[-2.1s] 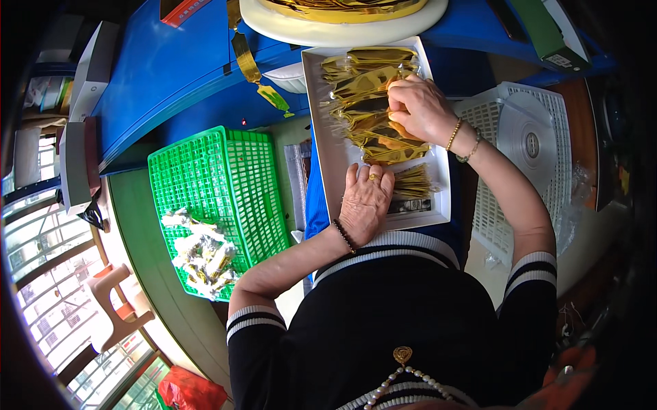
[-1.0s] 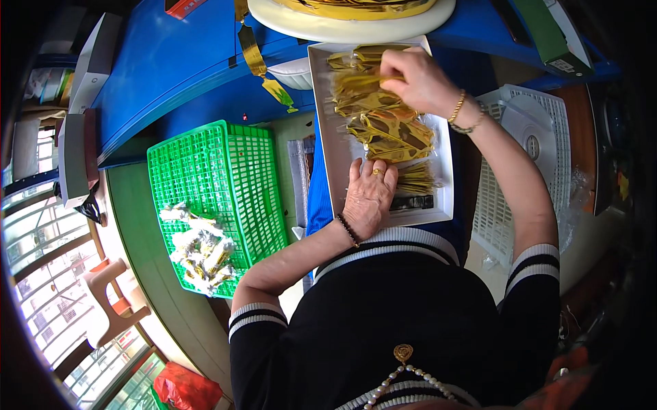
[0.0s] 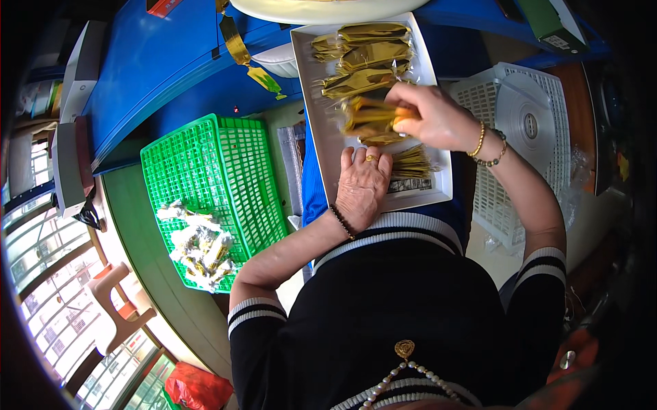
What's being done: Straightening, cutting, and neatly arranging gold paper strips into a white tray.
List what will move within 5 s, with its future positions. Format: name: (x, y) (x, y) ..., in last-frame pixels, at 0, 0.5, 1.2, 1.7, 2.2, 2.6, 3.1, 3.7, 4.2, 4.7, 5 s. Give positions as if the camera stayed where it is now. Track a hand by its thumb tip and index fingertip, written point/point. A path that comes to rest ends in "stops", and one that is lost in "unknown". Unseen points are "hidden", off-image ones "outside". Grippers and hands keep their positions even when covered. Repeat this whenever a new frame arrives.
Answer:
thick bundle of gold paper strips: (398, 164) (392, 168) (391, 164) (394, 154) (394, 159) (394, 167) (396, 159) (395, 157) (397, 147) stops
left hand: (379, 174)/(383, 159) (375, 177)/(377, 159) (368, 166)/(374, 124) (369, 174)/(377, 141) (374, 177)/(380, 149) (377, 169)/(379, 146) (377, 169)/(382, 139) (377, 166)/(384, 135) (377, 162)/(385, 130) (377, 163)/(383, 124) (377, 160)/(385, 118)
right hand: (400, 122)/(395, 107) (389, 125)/(377, 113) (392, 147)/(385, 129) (399, 100)/(398, 92) (404, 118)/(410, 117) (403, 143)/(404, 134) (391, 100)/(391, 90) (399, 122)/(403, 115) (370, 77)/(365, 68) (397, 103)/(401, 92) (396, 116)/(395, 101)

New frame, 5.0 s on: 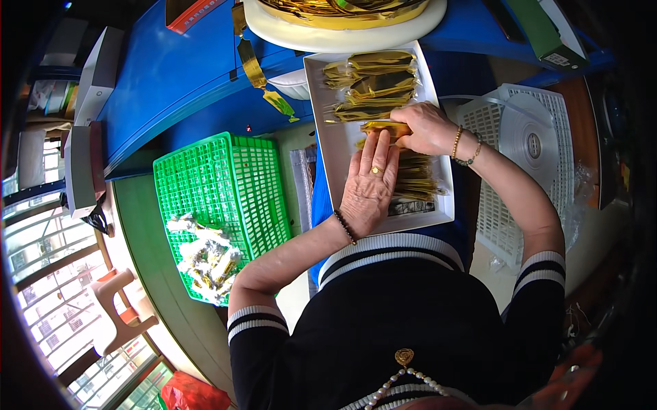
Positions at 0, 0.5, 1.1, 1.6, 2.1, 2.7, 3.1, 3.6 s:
thick bundle of gold paper strips: (400, 172) (399, 174) (402, 167) (402, 166) (401, 167) (396, 170) (394, 171) (384, 158)
left hand: (383, 184)/(391, 144) (386, 179)/(392, 134) (383, 178)/(389, 140) (379, 180)/(388, 146) (380, 179)/(391, 147) (379, 182)/(387, 143) (382, 177)/(384, 127) (380, 174)/(371, 131)
right hand: (401, 141)/(400, 127) (404, 148)/(404, 137) (397, 92)/(389, 82) (393, 103)/(399, 97) (379, 114)/(377, 100) (394, 143)/(390, 134) (392, 146)/(389, 135) (402, 199)/(388, 132)

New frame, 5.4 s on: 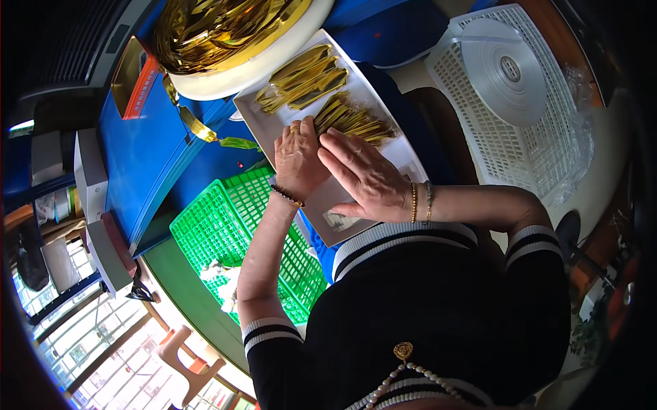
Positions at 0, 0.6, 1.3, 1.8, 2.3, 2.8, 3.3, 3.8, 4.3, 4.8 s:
thick bundle of gold paper strips: (341, 125) (337, 133) (348, 132) (344, 135) (334, 145) (336, 142) (327, 132) (331, 130) (331, 133) (323, 122)
left hand: (332, 153)/(312, 119) (336, 167)/(313, 120) (341, 166)/(332, 127) (343, 169)/(328, 123) (319, 152)/(280, 128) (328, 146)/(290, 134) (343, 149)/(307, 114) (338, 156)/(319, 124) (334, 160)/(317, 115) (323, 144)/(309, 109)
right hand: (337, 208)/(322, 147) (357, 181)/(368, 114) (384, 200)/(384, 146) (368, 183)/(349, 114) (359, 157)/(347, 125) (364, 157)/(333, 110) (347, 139)/(333, 115) (346, 166)/(324, 98) (344, 176)/(327, 109) (350, 129)/(328, 104)

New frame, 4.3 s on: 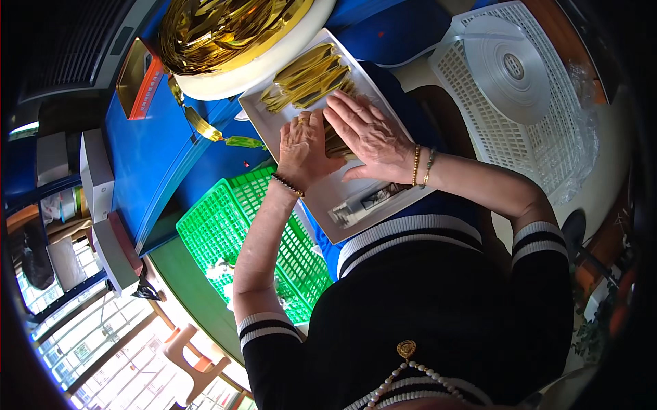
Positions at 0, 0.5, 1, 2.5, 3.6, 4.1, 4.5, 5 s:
thick bundle of gold paper strips: (335, 131) (327, 121) (330, 126) (342, 119) (343, 118) (349, 121) (345, 118) (328, 105)
left hand: (338, 158)/(321, 114) (327, 143)/(313, 108) (282, 132)/(277, 118) (343, 141)/(322, 99) (359, 141)/(321, 86) (353, 146)/(334, 108) (351, 139)/(331, 110) (339, 132)/(312, 112)
right hand: (348, 174)/(330, 108) (354, 128)/(332, 103) (364, 137)/(331, 99) (371, 132)/(343, 95) (371, 126)/(345, 92) (372, 128)/(354, 104) (370, 127)/(352, 102) (356, 139)/(366, 69)

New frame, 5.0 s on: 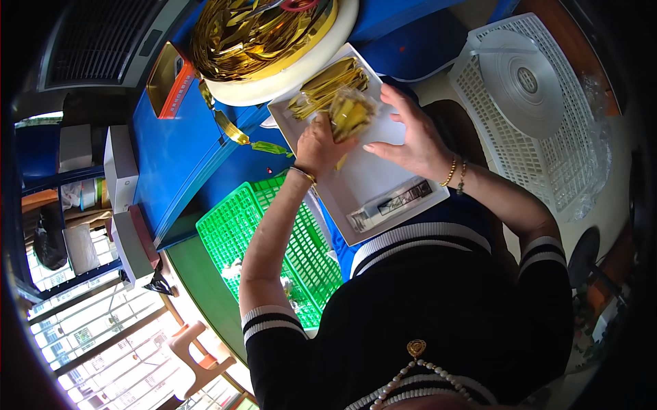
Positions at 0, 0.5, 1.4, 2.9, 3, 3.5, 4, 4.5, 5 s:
thick bundle of gold paper strips: (348, 116) (356, 133) (355, 134) (360, 126) (361, 125) (364, 124) (360, 116) (361, 121) (390, 196)
left hand: (358, 141)/(334, 123) (359, 157)/(344, 117) (314, 128)/(314, 117) (374, 143)/(328, 101) (370, 147)/(343, 99) (367, 145)/(350, 113) (365, 135)/(350, 110) (372, 152)/(352, 129) (409, 236)/(371, 189)
right hand: (372, 148)/(382, 83) (377, 152)/(354, 104) (389, 150)/(363, 106) (390, 138)/(356, 100) (388, 136)/(360, 104) (386, 132)/(371, 108) (381, 134)/(359, 98) (377, 164)/(394, 106) (371, 197)/(375, 166)

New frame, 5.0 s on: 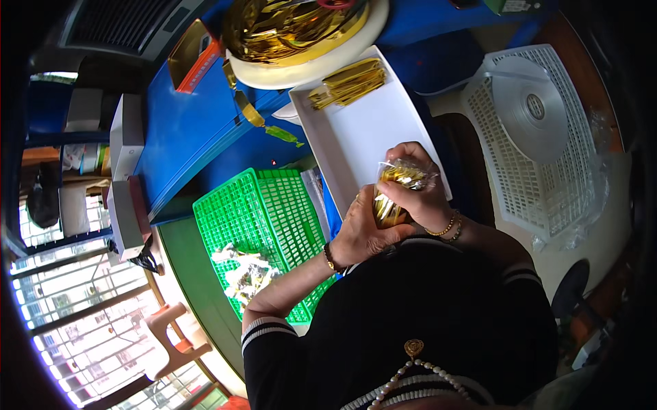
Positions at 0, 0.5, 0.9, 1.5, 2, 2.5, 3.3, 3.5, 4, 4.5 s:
white cardboard tray: (368, 143) (368, 143) (368, 143) (393, 163) (265, 153) (192, 132) (196, 121) stops
thick bundle of gold paper strips: (398, 191) (401, 202) (345, 190) (228, 235) (252, 251) (297, 232) (395, 117) (407, 99) (463, 57) (433, 57)
white ribbon strip: hidden hidden hidden hidden hidden hidden (431, 83) (434, 89) (478, 83) (466, 72)
left hand: (411, 232)/(380, 184) (423, 235)/(418, 207) (379, 211)/(368, 190) (239, 228)/(237, 222) (266, 246)/(263, 243) (316, 234)/(311, 231) (418, 144)/(417, 126) (433, 127)/(430, 105) (483, 78)/(482, 66) (440, 79)/(450, 71)
right hand: (381, 188)/(390, 159) (381, 209)/(389, 182) (430, 161)/(446, 124) (469, 136)/(465, 137) (294, 95)/(290, 96) (191, 101)/(194, 92) (463, 89)/(460, 78) (466, 87)/(465, 79) (489, 93)/(488, 93) (549, 71)/(539, 71)

